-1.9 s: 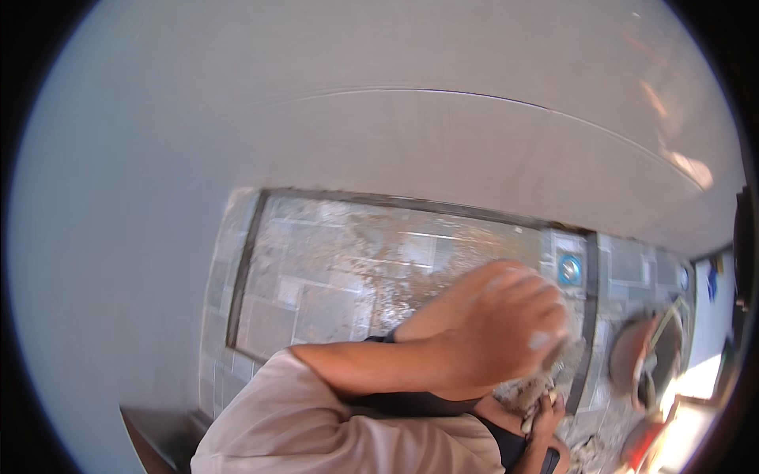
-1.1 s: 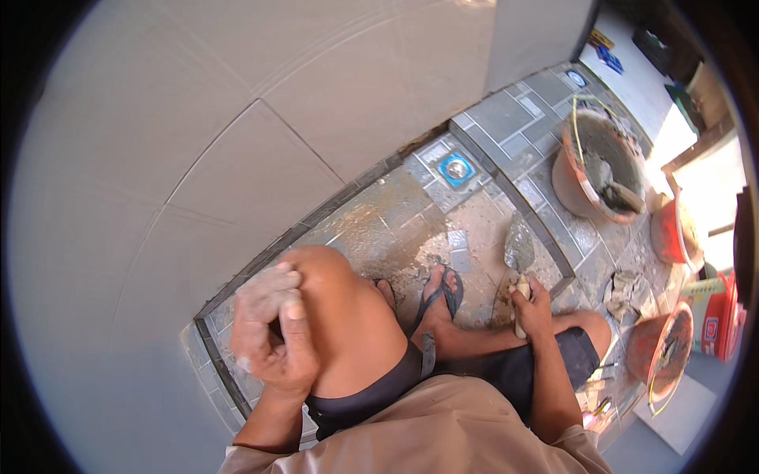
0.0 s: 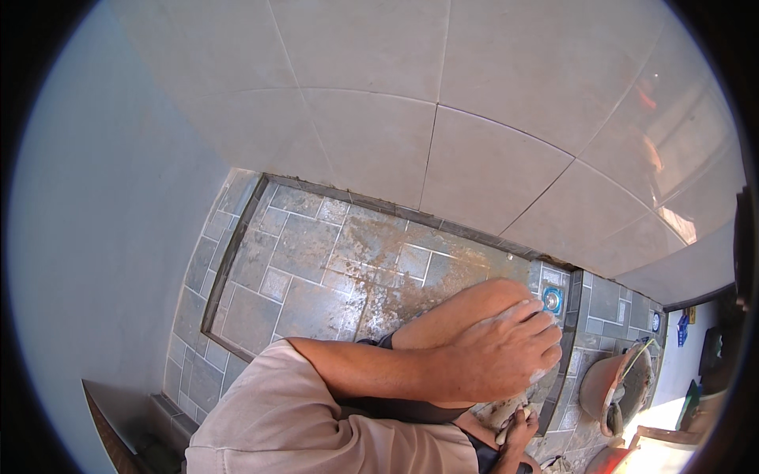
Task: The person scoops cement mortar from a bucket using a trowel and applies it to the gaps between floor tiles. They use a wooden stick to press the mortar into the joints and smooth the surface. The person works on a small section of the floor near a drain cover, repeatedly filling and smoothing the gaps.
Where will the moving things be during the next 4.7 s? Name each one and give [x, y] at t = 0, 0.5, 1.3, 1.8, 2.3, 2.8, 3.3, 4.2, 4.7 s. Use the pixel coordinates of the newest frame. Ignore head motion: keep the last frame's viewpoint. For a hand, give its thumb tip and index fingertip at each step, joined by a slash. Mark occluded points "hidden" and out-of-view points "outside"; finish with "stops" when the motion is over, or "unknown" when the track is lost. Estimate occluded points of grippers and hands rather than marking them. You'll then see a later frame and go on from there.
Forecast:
steel trowel with wooden handle: [530, 395] [568, 391] [628, 405] [630, 402] [628, 392] [609, 388] [639, 464] [622, 444] [624, 396]
left hand: [536, 373]/[543, 354] [526, 340]/[531, 337] [542, 334]/[537, 330] [540, 328]/[535, 323] [551, 332]/[547, 321] [550, 331]/[545, 324] [562, 334]/[556, 324] [539, 327]/[541, 312] [558, 390]/[555, 375]
right hand: [521, 408]/[520, 409] [538, 416]/[544, 412] [624, 424]/[625, 423] [621, 424]/[625, 420] [619, 412]/[621, 414] [612, 408]/[612, 410] outside [605, 466]/[604, 464] [616, 414]/[617, 414]

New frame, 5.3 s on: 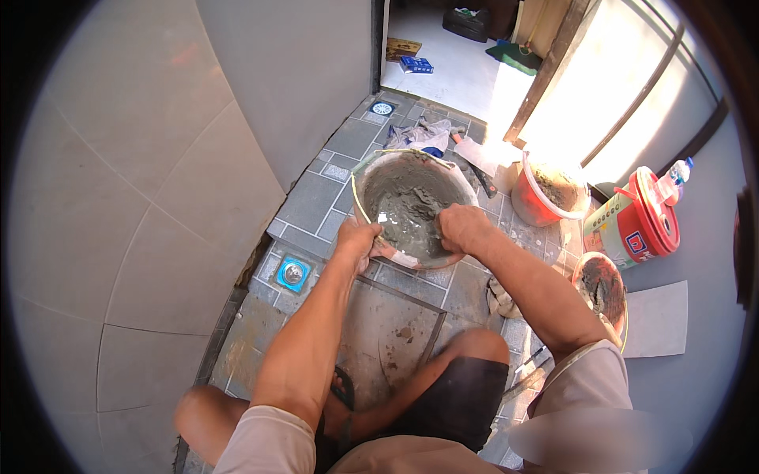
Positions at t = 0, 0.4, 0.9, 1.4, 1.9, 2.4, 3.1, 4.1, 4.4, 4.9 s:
steel trowel with wooden handle: [428, 211] [458, 223] [413, 237] [416, 219] [443, 226] [443, 216] [470, 234] [418, 331] [350, 365] [346, 351]
mortar bucket with pale yellow handle: [415, 209] [404, 228] [394, 218] [396, 218] [404, 221] [407, 215] [414, 216] stops
left hand: [382, 227]/[379, 220] [386, 262]/[379, 246] [387, 248]/[380, 233] [382, 247]/[376, 232] [387, 250]/[381, 234] [391, 240]/[383, 228] [318, 305]/[321, 304] [171, 258]/[164, 256] [171, 319]/[172, 323] [180, 335]/[184, 331]
right hand: [450, 238]/[453, 232] [470, 235]/[472, 232] [431, 235]/[438, 230] [430, 230]/[432, 222] [453, 232]/[455, 221] [454, 236]/[461, 226] [460, 283]/[465, 275] [398, 381]/[411, 365] [349, 392]/[351, 380] [340, 385]/[342, 369]

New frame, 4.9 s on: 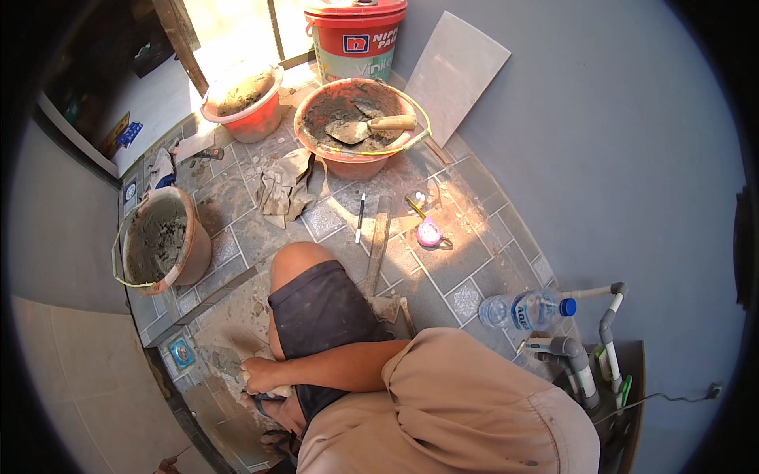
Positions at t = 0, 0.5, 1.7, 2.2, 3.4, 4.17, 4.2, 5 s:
steel trowel with wooden handle: [230, 365] [227, 367] [232, 364] [235, 364] [231, 368] [234, 367] [234, 367] [164, 258]
left hand: [175, 464]/[178, 460] [171, 457]/[176, 454] [182, 465]/[187, 466] [182, 465]/[186, 467] [179, 468]/[184, 469] [149, 437]/[152, 435] [143, 430]/[145, 428] [32, 181]/[45, 193]
right hand: [252, 390]/[248, 378] [251, 390]/[244, 380] [253, 390]/[252, 382] [254, 391]/[249, 380] [254, 391]/[246, 380] [256, 396]/[253, 385] [255, 396]/[252, 385] [203, 185]/[221, 154]

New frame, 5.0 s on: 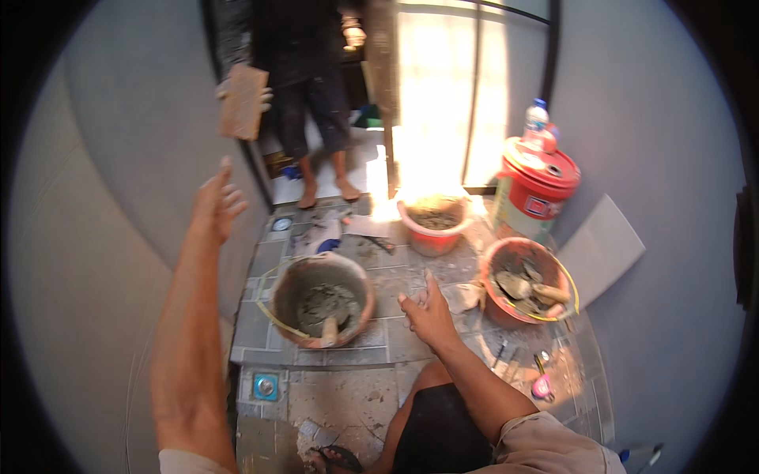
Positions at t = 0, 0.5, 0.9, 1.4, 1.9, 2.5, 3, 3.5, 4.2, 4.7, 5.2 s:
cut gray tile with terracotta back: [243, 102] [242, 121] [54, 279] [197, 427] [206, 467] [271, 428] [233, 391] stops
left hand: [226, 162]/[222, 179] [234, 156]/[240, 161] [208, 241]/[217, 241] [270, 421]/[254, 415] [207, 432]/[191, 414] [270, 444]/[267, 439] [232, 412]/[228, 406] [227, 403]/[224, 399] [231, 412]/[223, 416] [229, 413]/[228, 418] [225, 406]/[228, 412]
right hand: [408, 291]/[427, 271] [575, 241]/[574, 236] [343, 236]/[336, 228] [247, 378]/[246, 367] [255, 406]/[250, 398] [310, 401]/[310, 402] [317, 412]/[318, 409] stops

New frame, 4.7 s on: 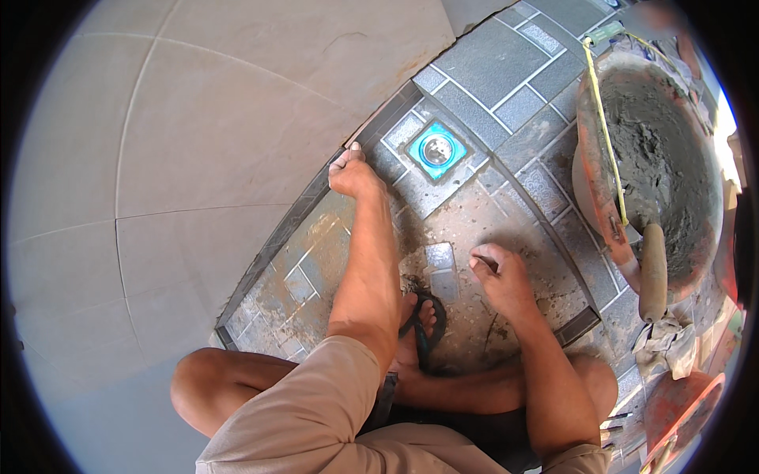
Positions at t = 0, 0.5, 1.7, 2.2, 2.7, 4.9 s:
steel trowel with wooden handle: [650, 235] [650, 235] [650, 235] [650, 235] [650, 235] [702, 264]
cut gray tile with terracotta back: [384, 118] [387, 118] [401, 112] [425, 209] [385, 309] [636, 235]
left hand: [357, 146]/[350, 151] [358, 134]/[357, 145] [392, 127]/[388, 110] [402, 228]/[412, 214] [298, 293]/[396, 237] [602, 117]/[650, 160]
right hand: [474, 260]/[475, 254] [476, 261]/[477, 254] [477, 258]/[477, 249] [492, 228]/[471, 229] [446, 360]/[455, 328] [655, 320]/[685, 304]

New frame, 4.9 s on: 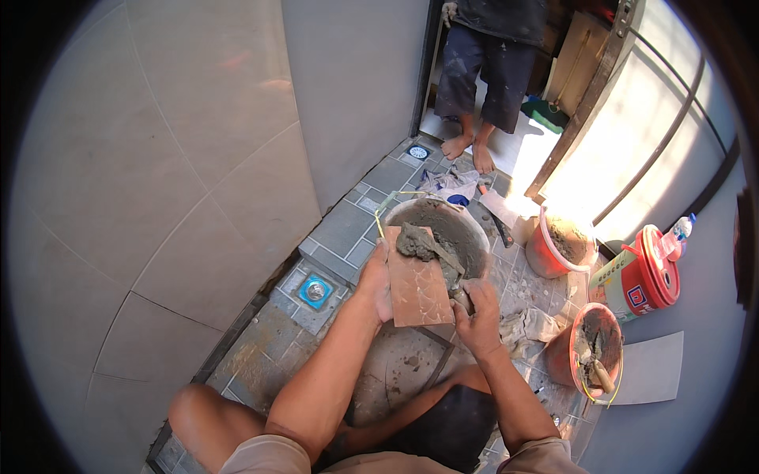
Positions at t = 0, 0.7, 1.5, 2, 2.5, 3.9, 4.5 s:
steel trowel with wooden handle: [448, 263] [437, 246] [442, 260] [451, 263] [475, 259] [435, 279] [449, 244]
cut gray tile with terracotta back: [417, 276] [378, 279] [375, 275] [419, 253] [411, 243] [391, 299] [387, 281]
left hand: [383, 240]/[414, 245] [348, 247]/[380, 247] [343, 248]/[375, 246] [387, 229]/[415, 224] [374, 221]/[400, 215] [367, 270]/[397, 272] [362, 252]/[389, 256]
right hand: [458, 305]/[464, 285] [456, 253]/[458, 256] [462, 270]/[462, 278] [460, 303]/[467, 285] [497, 291]/[497, 274] [458, 310]/[460, 294] [483, 271]/[481, 277]

